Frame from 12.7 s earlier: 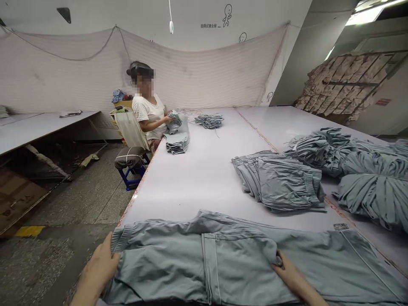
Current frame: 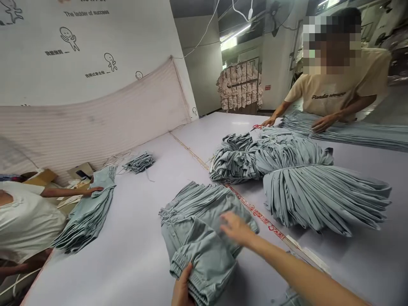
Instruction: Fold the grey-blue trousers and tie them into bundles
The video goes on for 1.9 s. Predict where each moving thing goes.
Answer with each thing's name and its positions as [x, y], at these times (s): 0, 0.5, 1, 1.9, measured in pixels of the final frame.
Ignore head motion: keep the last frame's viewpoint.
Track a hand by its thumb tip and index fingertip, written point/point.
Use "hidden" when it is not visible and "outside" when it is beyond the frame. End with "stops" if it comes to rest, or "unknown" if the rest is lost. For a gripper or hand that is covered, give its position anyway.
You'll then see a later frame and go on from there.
folded grey-blue trousers: [205, 242] [198, 259] outside hidden
left hand: [194, 261]/[194, 259] [142, 282]/[152, 267] outside unknown
right hand: [225, 232]/[220, 224] [244, 214]/[244, 212] [240, 250]/[239, 227] outside

